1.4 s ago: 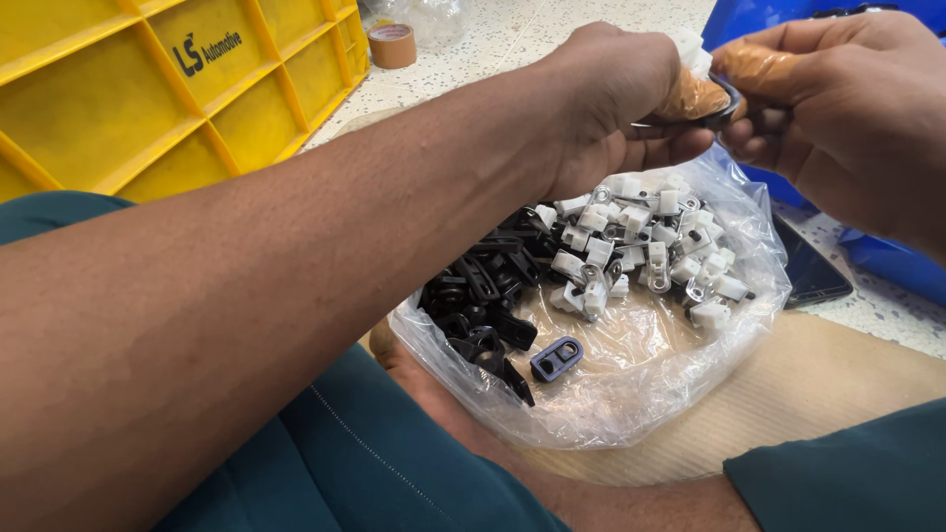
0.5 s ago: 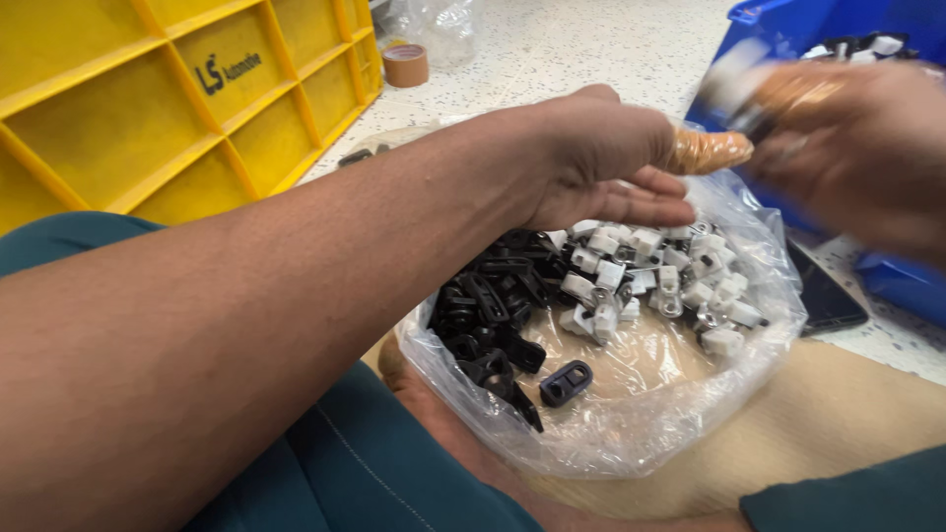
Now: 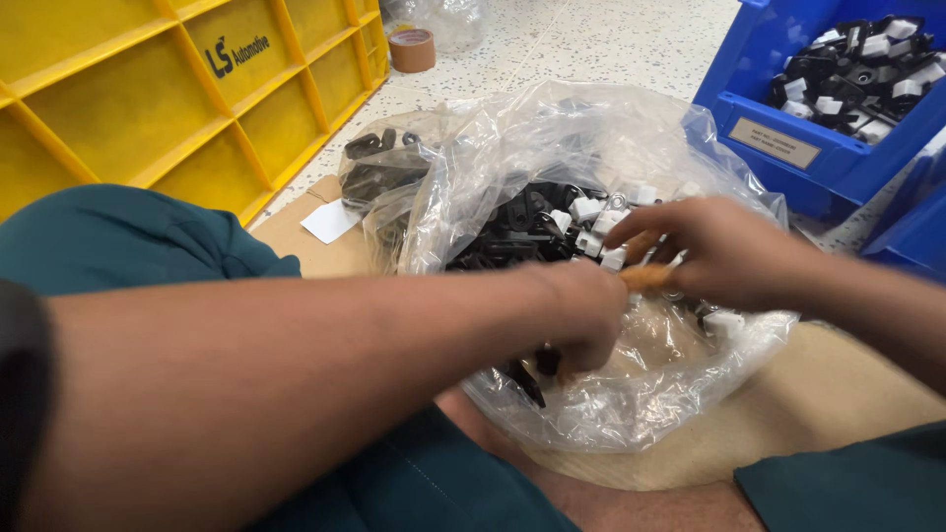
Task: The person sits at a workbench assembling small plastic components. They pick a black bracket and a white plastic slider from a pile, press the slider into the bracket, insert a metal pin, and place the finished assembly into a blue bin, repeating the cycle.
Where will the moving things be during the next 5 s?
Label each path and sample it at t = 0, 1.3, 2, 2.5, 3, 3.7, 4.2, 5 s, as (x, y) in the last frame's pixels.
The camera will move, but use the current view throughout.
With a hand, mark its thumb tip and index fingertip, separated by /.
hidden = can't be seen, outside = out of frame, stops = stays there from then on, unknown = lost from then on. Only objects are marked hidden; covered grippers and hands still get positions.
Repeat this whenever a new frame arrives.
black oval bracket: (548, 359) (649, 96) (689, 80) (702, 84) (691, 88) (710, 107) (733, 114) (712, 78)
white slider with metal tab: hidden (693, 102) (722, 85) (728, 62) (710, 38) (709, 67) (759, 79) (722, 38)
left hand: (563, 381)/(582, 335) (651, 89)/(653, 104) (679, 91)/(679, 90) (653, 84)/(674, 108) (663, 85)/(689, 50) (709, 56)/(736, 71) (740, 51)/(740, 79) (713, 41)/(704, 67)
right hand: (633, 284)/(615, 247) (729, 119)/(712, 108) (737, 99)/(701, 91) (741, 93)/(727, 74) (735, 71)/(702, 78) (748, 42)/(714, 50) (765, 36)/(726, 32) (744, 62)/(716, 68)

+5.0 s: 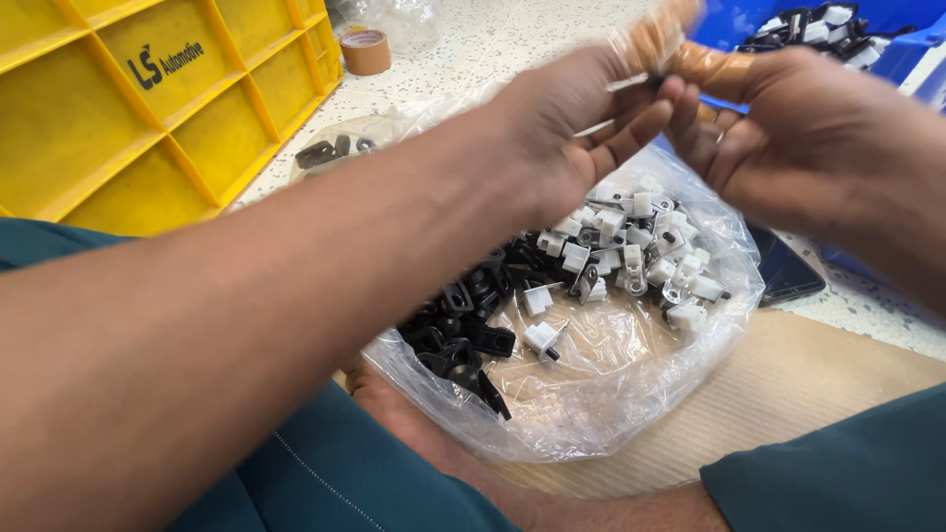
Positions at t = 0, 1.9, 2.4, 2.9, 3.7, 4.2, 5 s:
black oval bracket: (494, 341) (494, 341) (494, 341) (494, 341) (492, 338) (541, 149) (633, 96)
white slider with metal tab: (542, 338) (542, 338) (542, 338) (541, 339) (582, 316) (734, 94) (680, 104)
right hand: (692, 53)/(665, 60) (826, 10)/(779, 48) (631, 157)/(614, 171) (533, 346)/(520, 328) (548, 327)/(544, 302) (689, 117)/(664, 94) (687, 113)/(655, 92)

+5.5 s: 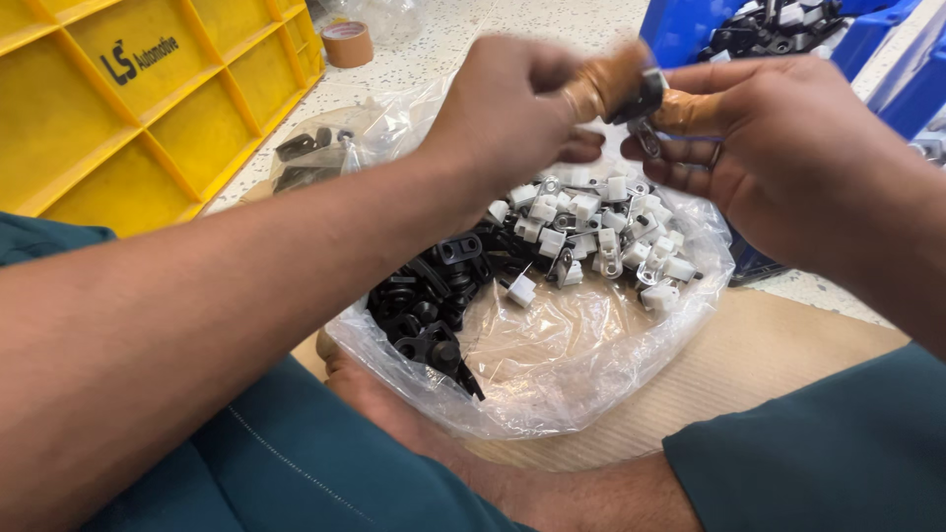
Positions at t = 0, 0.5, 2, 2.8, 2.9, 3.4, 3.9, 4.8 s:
black oval bracket: (639, 98) (618, 99) (682, 112) (636, 86) (586, 93) (661, 114) (673, 114) hidden
white slider with metal tab: (650, 121) (652, 52) (698, 75) (641, 52) (608, 72) (636, 54) (644, 54) hidden
left hand: (602, 84)/(596, 75) (595, 96)/(611, 72) (663, 48)/(676, 72) (627, 52)/(631, 89) (635, 94)/(623, 91) (647, 86)/(665, 99) (670, 91)/(682, 86) (470, 298)/(478, 272)
right hand: (681, 109)/(645, 101) (655, 84)/(634, 63) (685, 6)/(649, 31) (681, 81)/(653, 92) (664, 94)/(633, 104) (683, 37)/(653, 52) (668, 49)/(625, 44) (596, 214)/(600, 201)

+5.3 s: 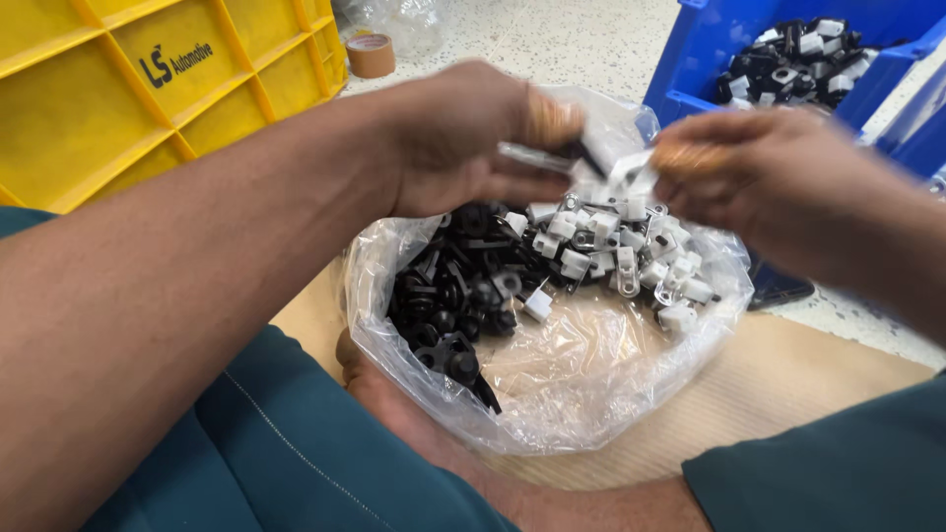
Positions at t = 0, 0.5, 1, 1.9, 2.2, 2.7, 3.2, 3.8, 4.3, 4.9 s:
black oval bracket: (579, 151) (622, 80) (590, 69) (632, 68) (673, 35) (644, 92) (647, 84) (644, 132) (678, 105) (679, 131)
white slider with metal tab: (633, 174) (679, 29) (636, 54) (673, 44) (655, 96) (672, 66) (682, 37) (648, 94) (708, 68) (710, 92)
left hand: (585, 114)/(586, 144) (595, 48)/(609, 90) (612, 64)/(644, 98) (620, 58)/(631, 68) (652, 78)/(633, 43) (612, 77)/(645, 107) (617, 80)/(637, 34) (648, 75)/(669, 97) (679, 45)/(681, 65) (687, 79)/(685, 90)
right hand: (683, 154)/(660, 149) (704, 47)/(717, 31) (652, 91)/(663, 76) (672, 64)/(673, 57) (682, 55)/(640, 68) (662, 81)/(667, 69) (690, 56)/(665, 35) (702, 67)/(658, 58) (702, 40)/(666, 40) (693, 34)/(638, 56)

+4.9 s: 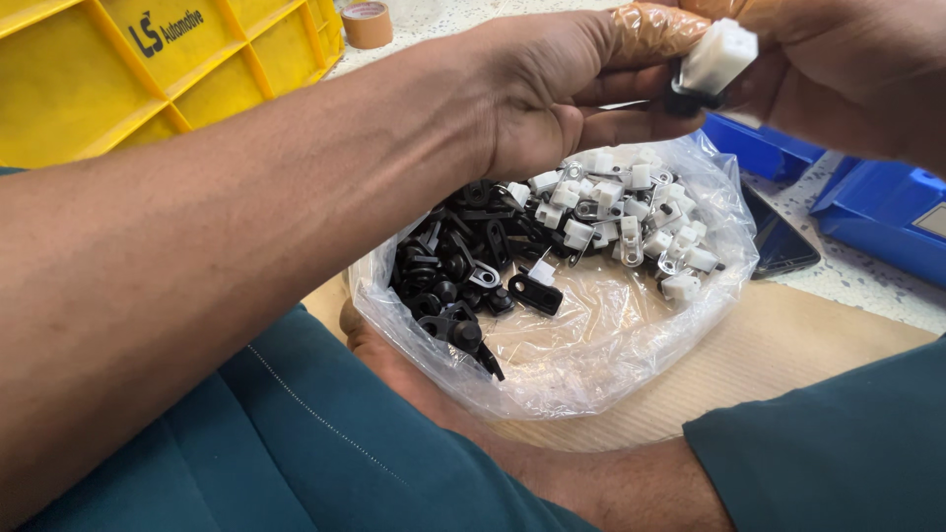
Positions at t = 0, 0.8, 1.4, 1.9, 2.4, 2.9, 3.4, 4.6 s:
black oval bracket: (686, 98) (628, 32) (686, 69) (704, 74) hidden hidden hidden hidden
white slider with metal tab: (718, 56) (657, 20) (654, 12) (675, 13) hidden hidden hidden hidden
black oval bracket: (535, 294) (535, 294) (535, 294) (535, 294) (535, 294) (552, 223) (573, 133) (669, 45)
white slider with metal tab: (680, 287) (680, 287) (680, 287) (680, 287) (680, 287) (678, 280) (650, 140) (700, 27)
left hand: (695, 43)/(693, 54) (680, 63)/(650, 36) (664, 30)/(686, 65) (683, 55)/(706, 67) (597, 98)/(598, 108) (561, 186)/(572, 171) (582, 113)/(580, 134) (615, 49)/(615, 74)
right hand: outside/(645, 19) (702, 56)/(665, 67) (702, 20)/(676, 32) outside/(676, 13) outside/(748, 6) (673, 305)/(672, 271) (661, 163)/(640, 144) (712, 50)/(689, 35)

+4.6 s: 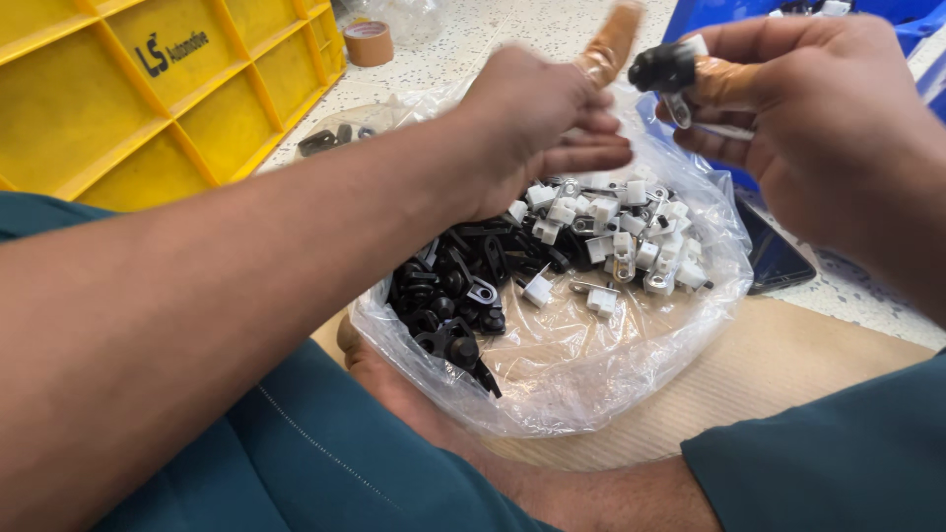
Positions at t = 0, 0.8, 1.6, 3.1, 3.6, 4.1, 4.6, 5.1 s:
black oval bracket: (661, 68) (643, 106) (676, 93) (659, 54) (665, 89) (691, 95) (681, 103) hidden
white slider with metal tab: (690, 52) (654, 78) (691, 53) (669, 21) (639, 30) (662, 34) (660, 39) hidden
left hand: (610, 69)/(611, 93) (619, 82)/(634, 83) (687, 39)/(710, 44) (660, 18)/(654, 49) (656, 50)/(676, 78) (671, 73)/(697, 82) (663, 72)/(680, 94) (528, 255)/(537, 244)
right hand: (704, 71)/(682, 56) (701, 80)/(662, 80) (722, 11)/(664, 24) (715, 39)/(678, 47) (696, 42)/(676, 58) (711, 45)/(677, 36) (710, 39)/(670, 51) (751, 88)/(720, 97)

